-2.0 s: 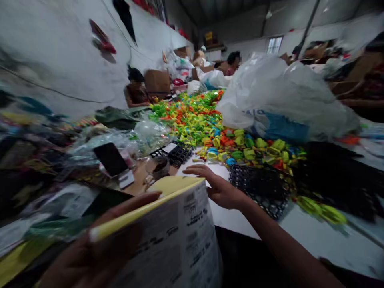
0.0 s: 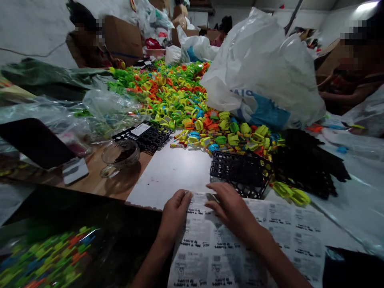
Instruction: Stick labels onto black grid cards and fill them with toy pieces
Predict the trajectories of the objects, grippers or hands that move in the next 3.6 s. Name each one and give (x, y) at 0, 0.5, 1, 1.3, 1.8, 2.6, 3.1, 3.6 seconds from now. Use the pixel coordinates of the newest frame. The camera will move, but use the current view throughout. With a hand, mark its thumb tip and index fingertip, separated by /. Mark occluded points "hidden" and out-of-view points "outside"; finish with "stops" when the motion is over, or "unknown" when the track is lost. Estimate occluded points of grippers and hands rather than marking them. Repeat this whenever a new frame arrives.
label sheet with yellow backing: (246, 252) (234, 236) (231, 231) (235, 229) (248, 226) (242, 197) stops
black grid card: (239, 168) (239, 168) (239, 168) (239, 168) (239, 168) (239, 168) (230, 163) (236, 163)
white printed label: (200, 204) (200, 204) (200, 204) (200, 204) (201, 196) (255, 159) (250, 155) (253, 151)
left hand: (194, 192)/(192, 202) (184, 188)/(186, 201) (183, 188)/(183, 200) (185, 188)/(185, 200) (196, 185)/(194, 193) (225, 165)/(228, 157) (256, 177)/(253, 161) (243, 152)/(241, 145)
right hand: (211, 201)/(210, 188) (193, 194)/(187, 186) (192, 200)/(183, 187) (193, 202)/(183, 188) (200, 197)/(193, 194) (259, 150)/(257, 150) (253, 154)/(251, 149) (254, 143)/(253, 139)

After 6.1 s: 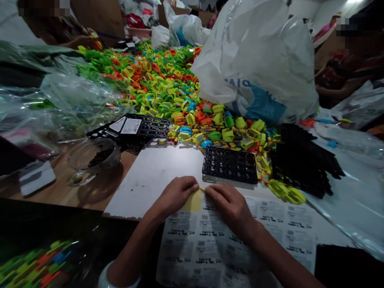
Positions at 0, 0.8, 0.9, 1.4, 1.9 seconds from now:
label sheet with yellow backing: (234, 244) (235, 239) (236, 237) (225, 233) (222, 220)
white printed label: (215, 202) (216, 200) (216, 198) (233, 162) (213, 157)
left hand: (199, 186)/(195, 195) (199, 187)/(196, 195) (197, 187)/(196, 195) (193, 184)/(196, 186) (217, 175)/(218, 156)
right hand: (213, 200)/(205, 191) (211, 195)/(206, 194) (212, 198)/(207, 199) (240, 153)/(242, 152) (219, 151)/(220, 151)

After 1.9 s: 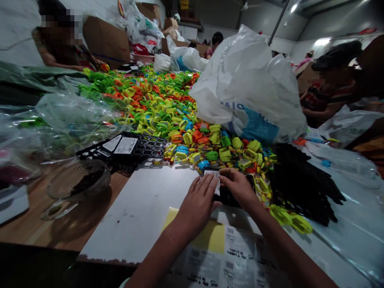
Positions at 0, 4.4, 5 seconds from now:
black grid card: (227, 187) (253, 208) (233, 202)
white printed label: (212, 181) (225, 198) (209, 189)
right hand: (219, 175)/(219, 173) (250, 180)/(248, 188) (252, 192)/(243, 192)

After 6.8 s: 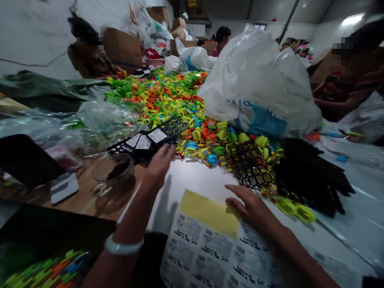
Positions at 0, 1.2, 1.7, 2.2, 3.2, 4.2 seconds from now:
label sheet with yellow backing: (228, 260) hidden hidden (230, 217) (221, 223) (221, 223)
black grid card: (250, 166) (250, 166) (250, 166) (250, 166) (241, 173) (225, 173)
white printed label: (251, 235) hidden hidden (285, 223) (254, 166) (218, 170)

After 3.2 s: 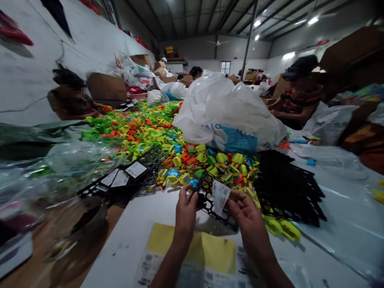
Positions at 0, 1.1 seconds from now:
black grid card: (217, 202) (203, 204)
white printed label: (220, 196) (196, 204)
left hand: (198, 190)/(194, 186) (183, 215)/(186, 206)
right hand: (232, 199)/(230, 192) (201, 208)/(207, 198)

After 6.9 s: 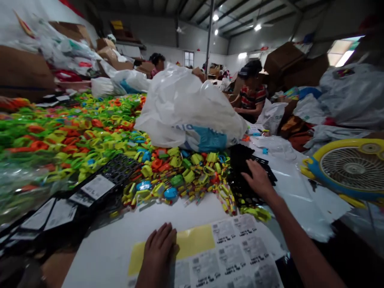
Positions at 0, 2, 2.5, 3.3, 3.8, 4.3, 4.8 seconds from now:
label sheet with yellow backing: (207, 264) (207, 264) (207, 264) outside outside outside outside
bunch of black grid cards: (251, 178) (251, 191) (251, 197) stops
white printed label: (224, 231) (224, 231) (224, 231) (224, 231) (207, 230) (203, 206) (177, 208)
left hand: (175, 244)/(176, 232) (150, 192)/(147, 186) (161, 244)/(167, 233) (183, 230)/(187, 234) (184, 229)/(188, 233) (180, 235)/(183, 233) (171, 239)/(172, 227)
right hand: (245, 172)/(246, 163) (235, 174)/(241, 166) (230, 167)/(225, 161) (198, 232)/(187, 226) (200, 231)/(190, 230) (193, 199)/(192, 200) (163, 204)/(163, 208)

